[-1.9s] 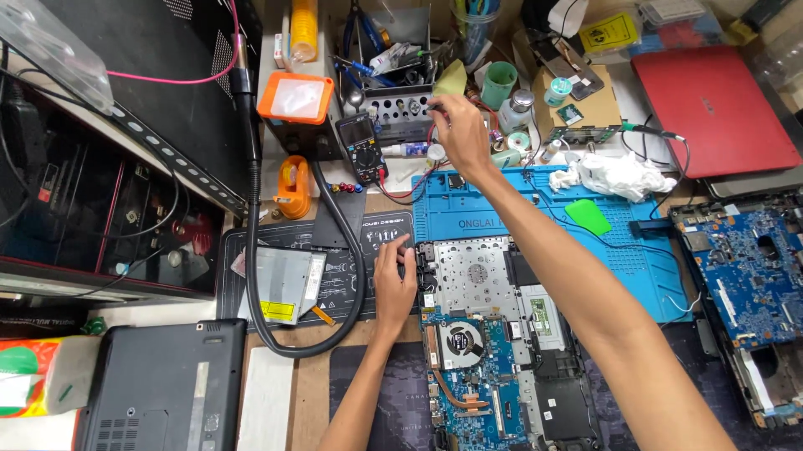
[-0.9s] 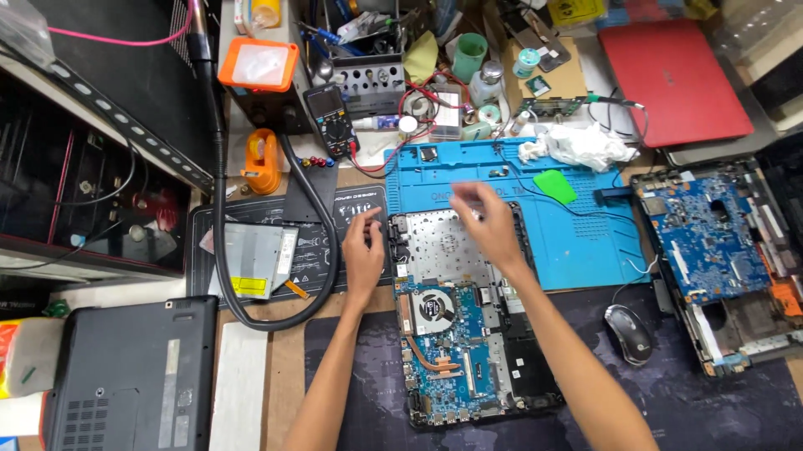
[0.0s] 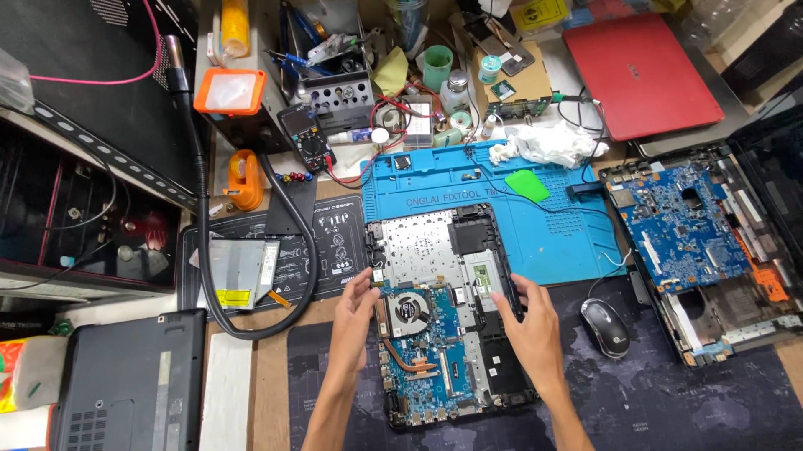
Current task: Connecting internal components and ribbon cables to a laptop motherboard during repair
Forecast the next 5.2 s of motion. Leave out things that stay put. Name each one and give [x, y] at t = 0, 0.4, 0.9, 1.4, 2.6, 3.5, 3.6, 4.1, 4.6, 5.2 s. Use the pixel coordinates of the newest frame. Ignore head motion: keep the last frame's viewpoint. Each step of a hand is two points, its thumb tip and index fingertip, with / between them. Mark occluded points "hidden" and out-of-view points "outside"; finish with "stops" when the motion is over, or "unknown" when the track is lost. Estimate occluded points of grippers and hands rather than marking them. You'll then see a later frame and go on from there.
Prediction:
opened laptop with blue motherboard, fan and copper heat pipe: [449, 311] [449, 310] [434, 307] [443, 288] stops
thin metal tweezers: hidden hidden hidden hidden hidden hidden hidden hidden [364, 98] [449, 196]
left hand: [377, 289]/[372, 268] [366, 283]/[366, 267] [369, 254]/[368, 235] [431, 187]/[441, 185] [336, 302]/[343, 286] [341, 303]/[346, 285] [341, 300]/[345, 284] [331, 256]/[338, 235] [310, 260]/[325, 234] [323, 253]/[338, 236]
right hand: [496, 296]/[514, 276] [506, 295]/[513, 280] [508, 313]/[508, 291] [493, 358]/[499, 336] [421, 324]/[421, 303] [421, 325]/[420, 306] [422, 322]/[419, 305] [384, 144]/[382, 133] [359, 100]/[359, 92] [451, 190]/[448, 182]

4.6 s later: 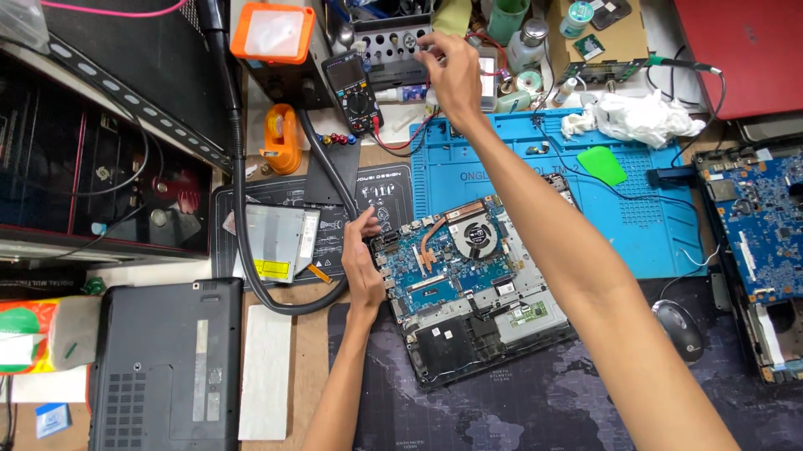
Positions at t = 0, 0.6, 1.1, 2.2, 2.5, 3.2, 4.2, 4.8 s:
thin metal tweezers: [423, 49] [524, 178] [537, 219] [531, 234] [532, 234] [534, 237] [549, 267] [542, 270]
left hand: [359, 242]/[373, 211] [372, 233]/[388, 213] [484, 278]/[487, 260] [495, 277]/[500, 257] [495, 278]/[502, 256] [495, 278]/[503, 254] [493, 277]/[502, 254] [496, 263]/[501, 250]
right hand: [416, 52]/[418, 41] [527, 172]/[524, 161] [522, 225]/[520, 217] [520, 241]/[520, 231] [520, 240]/[520, 232] [520, 241]/[521, 235] [524, 258]/[533, 260] [521, 262]/[529, 266]

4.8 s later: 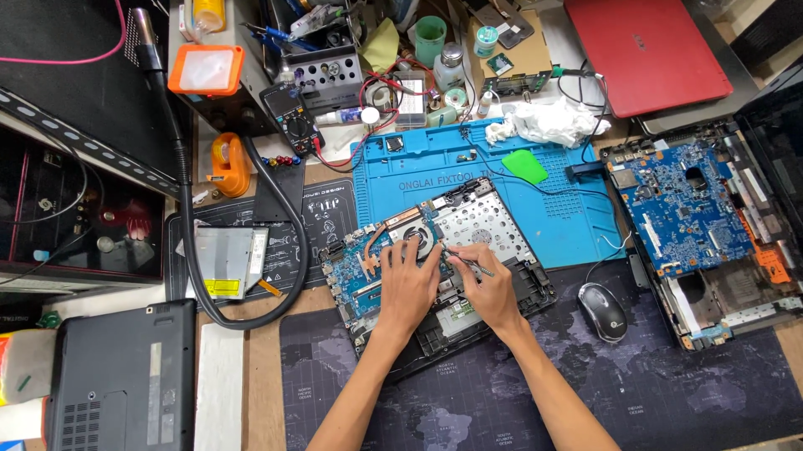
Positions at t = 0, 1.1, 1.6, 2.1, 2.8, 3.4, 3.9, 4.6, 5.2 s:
thin metal tweezers: [469, 262] [481, 253] [480, 253] [480, 253] [481, 253] [480, 254] [477, 255] [485, 251] [489, 248]
right hand: [450, 257]/[458, 260] [462, 248]/[470, 251] [459, 249]/[468, 251] [460, 249]/[468, 251] [460, 249]/[468, 251] [460, 249]/[468, 252] [454, 251]/[462, 252] [465, 245]/[473, 249] [470, 244]/[477, 247]

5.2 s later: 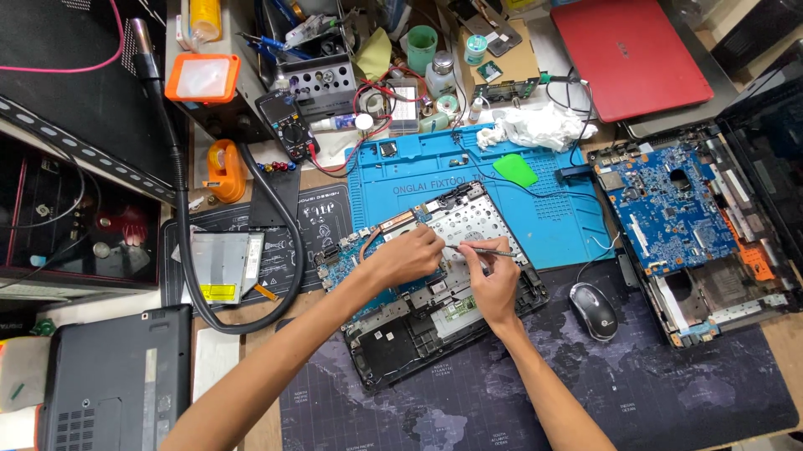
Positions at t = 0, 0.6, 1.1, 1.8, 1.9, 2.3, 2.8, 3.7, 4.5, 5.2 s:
thin metal tweezers: [483, 249] [482, 248] [490, 246] [490, 242] [491, 242] [491, 238] [453, 255] [325, 258] stops
left hand: [431, 250]/[429, 250] [432, 253]/[430, 251] [426, 255]/[426, 251] [433, 251]/[431, 251] [432, 251]/[432, 251] [426, 251]/[432, 248] [437, 277]/[441, 258] [321, 266]/[333, 276] stops
right hand: [465, 246]/[471, 249] [467, 243]/[474, 246] [472, 240]/[481, 244] [476, 238]/[483, 241] [474, 238]/[483, 240] [477, 236]/[484, 230] [441, 264]/[439, 261] stops

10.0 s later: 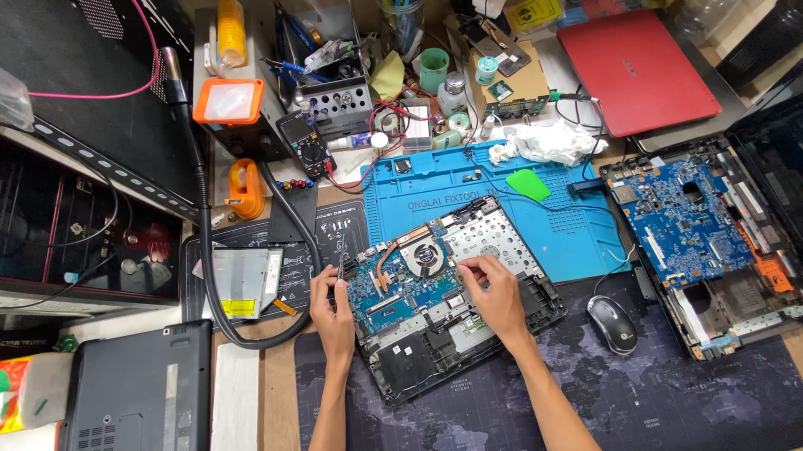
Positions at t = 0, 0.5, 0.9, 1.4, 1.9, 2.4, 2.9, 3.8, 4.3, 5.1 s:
left hand: [336, 279]/[348, 289] [336, 281]/[348, 288] [337, 280]/[349, 288] [336, 279]/[349, 287] [336, 278]/[348, 286] [338, 278]/[349, 286] [336, 280]/[347, 287] [338, 278]/[349, 287] [337, 279]/[349, 285] [352, 282]/[358, 277]
right hand: [461, 270]/[458, 267] [459, 268]/[457, 267] [455, 267]/[456, 268] [456, 273]/[456, 272] [450, 273]/[456, 270] [449, 279]/[455, 270] [461, 266]/[458, 264] [454, 273]/[457, 272] [456, 270]/[454, 274] [438, 271]/[446, 255]

